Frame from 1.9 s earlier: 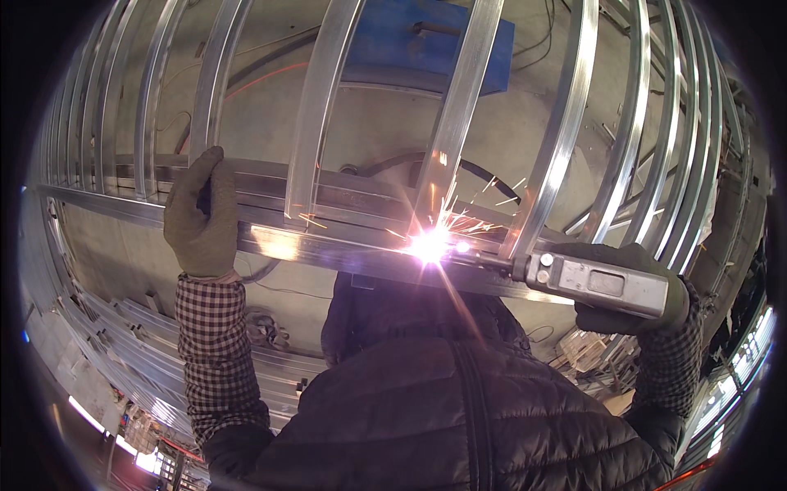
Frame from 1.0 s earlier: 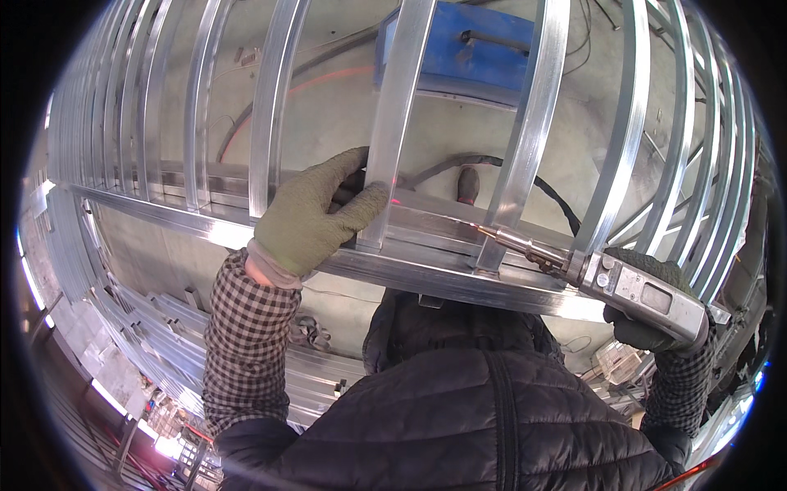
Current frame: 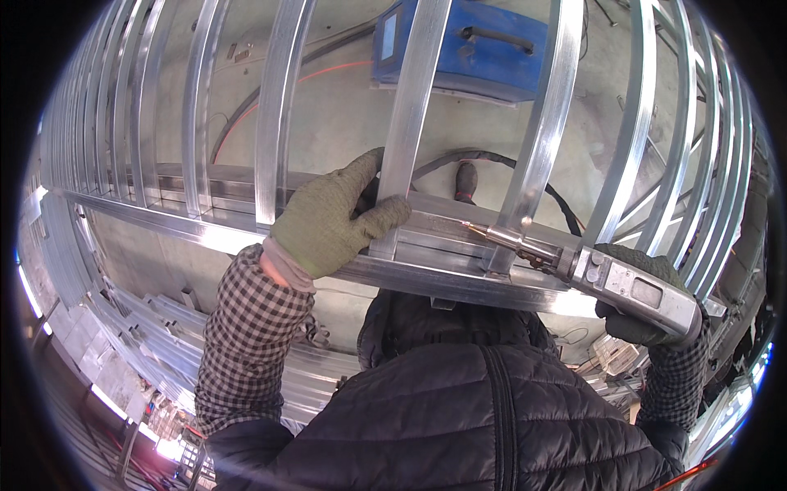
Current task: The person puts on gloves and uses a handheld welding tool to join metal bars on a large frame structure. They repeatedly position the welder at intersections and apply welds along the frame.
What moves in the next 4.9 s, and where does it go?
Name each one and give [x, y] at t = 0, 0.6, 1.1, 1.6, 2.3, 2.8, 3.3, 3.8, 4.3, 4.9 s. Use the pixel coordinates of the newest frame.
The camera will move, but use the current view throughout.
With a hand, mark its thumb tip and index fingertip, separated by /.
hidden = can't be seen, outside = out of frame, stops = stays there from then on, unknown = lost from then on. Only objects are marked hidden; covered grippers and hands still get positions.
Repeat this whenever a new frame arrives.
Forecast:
silver handheld laser welding gun: [612, 279] [603, 320] [535, 244] [527, 237] [532, 233] [533, 237] [536, 235] [541, 236] [548, 233] [570, 246]
left hand: [408, 205]/[386, 160] [404, 186]/[420, 104] [395, 144]/[415, 109] [391, 166]/[415, 112] [392, 179]/[413, 119] [391, 161]/[405, 104] [171, 170]/[168, 166] [172, 169]/[176, 166] stops
right hand: [607, 327]/[600, 270] [592, 368]/[597, 281] [546, 305]/[518, 256] [540, 301]/[503, 246] [548, 292]/[512, 254] [549, 293]/[510, 249] [549, 294]/[510, 248] [560, 294]/[513, 247] [570, 289]/[528, 249] [576, 299]/[551, 253]

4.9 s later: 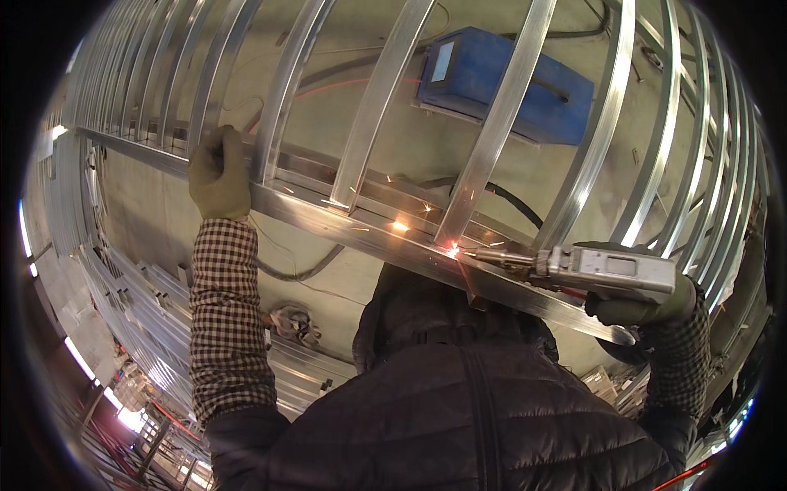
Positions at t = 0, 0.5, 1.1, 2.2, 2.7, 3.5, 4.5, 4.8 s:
silver handheld laser welding gun: [598, 268] [578, 276] [568, 277] [550, 257] [535, 262] [476, 201] [484, 205] [486, 206]
left hand: [232, 133]/[232, 131] [301, 153]/[296, 128] [371, 172]/[375, 142] [379, 175]/[374, 130] [379, 162]/[407, 95] [374, 145]/[408, 96] stops
right hand: [597, 311]/[583, 271] [550, 307]/[550, 275] [547, 292]/[538, 272] [515, 297]/[522, 271] [525, 311]/[511, 249] [481, 262]/[462, 220] [496, 261]/[468, 204] [497, 263]/[470, 204]

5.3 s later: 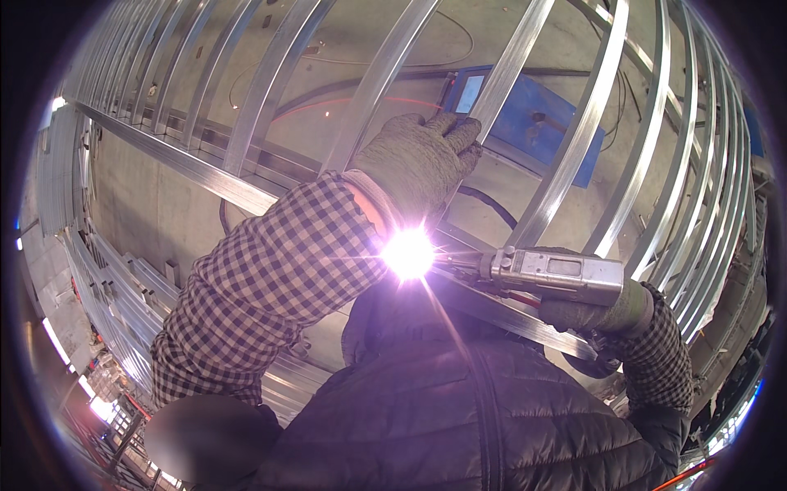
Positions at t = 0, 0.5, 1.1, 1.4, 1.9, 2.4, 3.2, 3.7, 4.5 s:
silver handheld laser welding gun: [541, 268] [544, 270] [550, 272] [576, 284] [534, 299] [521, 305] [512, 299] [537, 298] [428, 213]
left hand: [433, 201]/[469, 150] [433, 195]/[468, 150] [434, 193]/[471, 146] [437, 192]/[469, 141] [354, 164]/[353, 125] [348, 173]/[353, 145] [347, 174]/[353, 142] [349, 171]/[363, 95] [353, 157]/[383, 105]
right hand: [545, 315]/[526, 261] [554, 319]/[527, 279] [554, 321]/[533, 278] [567, 330]/[555, 285] [496, 329]/[499, 308] [478, 323]/[487, 306] [473, 322]/[489, 281] [512, 322]/[517, 275] [435, 272]/[412, 221]

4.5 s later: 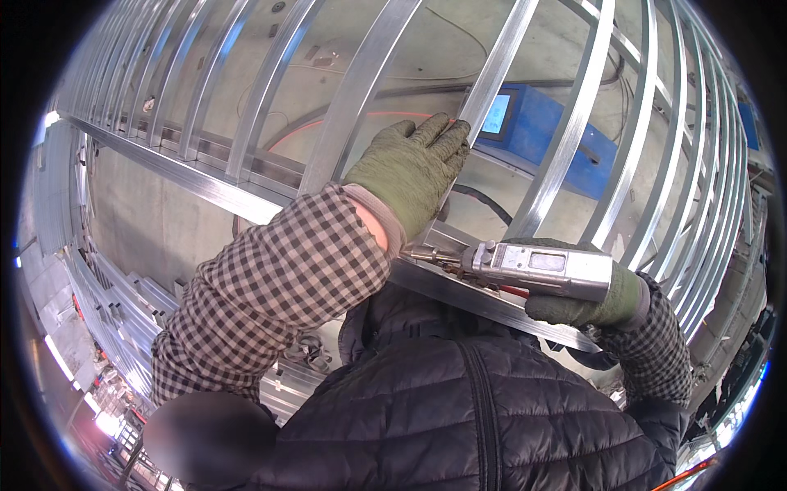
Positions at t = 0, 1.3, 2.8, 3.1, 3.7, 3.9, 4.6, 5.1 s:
silver handheld laser welding gun: [525, 263] [526, 258] [537, 262] [546, 264] [564, 295] [530, 278] [511, 283] [509, 271]
left hand: [431, 198]/[460, 146] [435, 188]/[459, 144] [425, 204]/[457, 142] [428, 197]/[454, 147] [356, 130]/[357, 72] [344, 147]/[341, 105] [341, 175]/[348, 146] [342, 173]/[347, 151]
right hand: [532, 311]/[512, 269] [540, 306]/[516, 262] [545, 308]/[518, 272] [554, 310]/[530, 268] [529, 337]/[534, 302] [490, 316]/[492, 299] [464, 314]/[480, 290] [469, 311]/[475, 294]

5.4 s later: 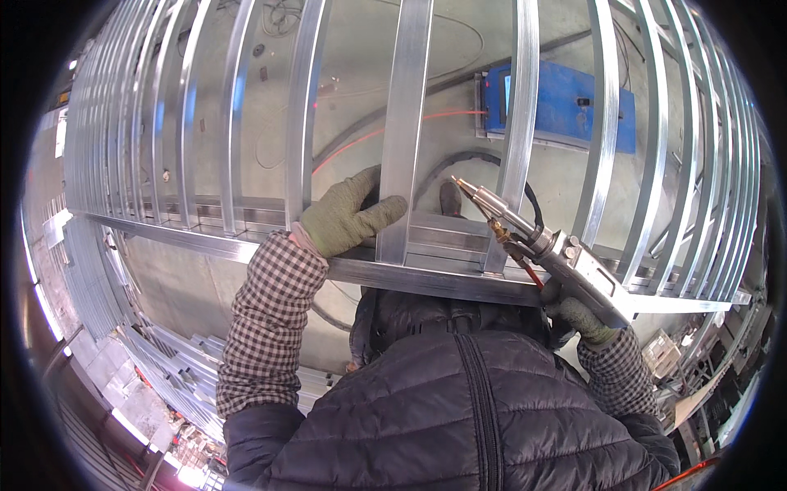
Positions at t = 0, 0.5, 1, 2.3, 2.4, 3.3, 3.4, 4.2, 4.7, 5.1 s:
silver handheld laser welding gun: [578, 266] [582, 261] [571, 258] [400, 241] [378, 234] [385, 217] [384, 218] [394, 216] [399, 215] [401, 215]
left hand: [402, 204]/[391, 179] [314, 173]/[298, 136] [331, 215]/[328, 173] [318, 195]/[324, 136] [316, 190]/[325, 137] [318, 192]/[328, 140] [317, 193]/[328, 140] [240, 163]/[235, 136] [181, 200]/[179, 195] [180, 200]/[178, 195]
right hand: [554, 309]/[552, 270] [549, 298]/[551, 275] [533, 281]/[545, 260] [411, 292]/[376, 239] [398, 290]/[361, 237] [396, 272]/[380, 232] [395, 270]/[379, 231] [407, 271]/[377, 226] [407, 269]/[389, 232] [410, 269]/[384, 233]

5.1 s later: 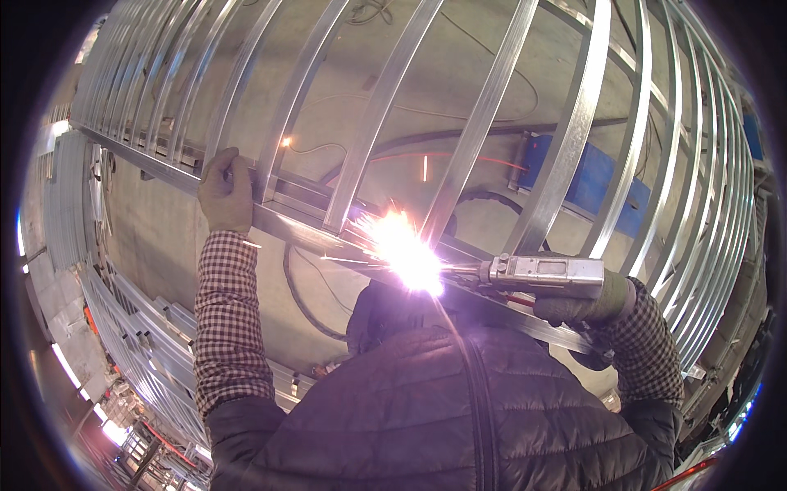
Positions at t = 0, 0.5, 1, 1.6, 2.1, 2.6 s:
silver handheld laser welding gun: [535, 270] [538, 271] [542, 276] [539, 282] [522, 278] [520, 303]
left hand: [238, 159]/[235, 152] [237, 159]/[235, 152] [237, 159]/[236, 154] [247, 165]/[245, 153] [356, 199]/[352, 162] [358, 207]/[357, 172]
right hand: [538, 313]/[510, 278] [544, 315]/[512, 276] [548, 316]/[525, 281] [519, 317]/[521, 275] [478, 298]/[486, 289] [477, 321]/[480, 308]

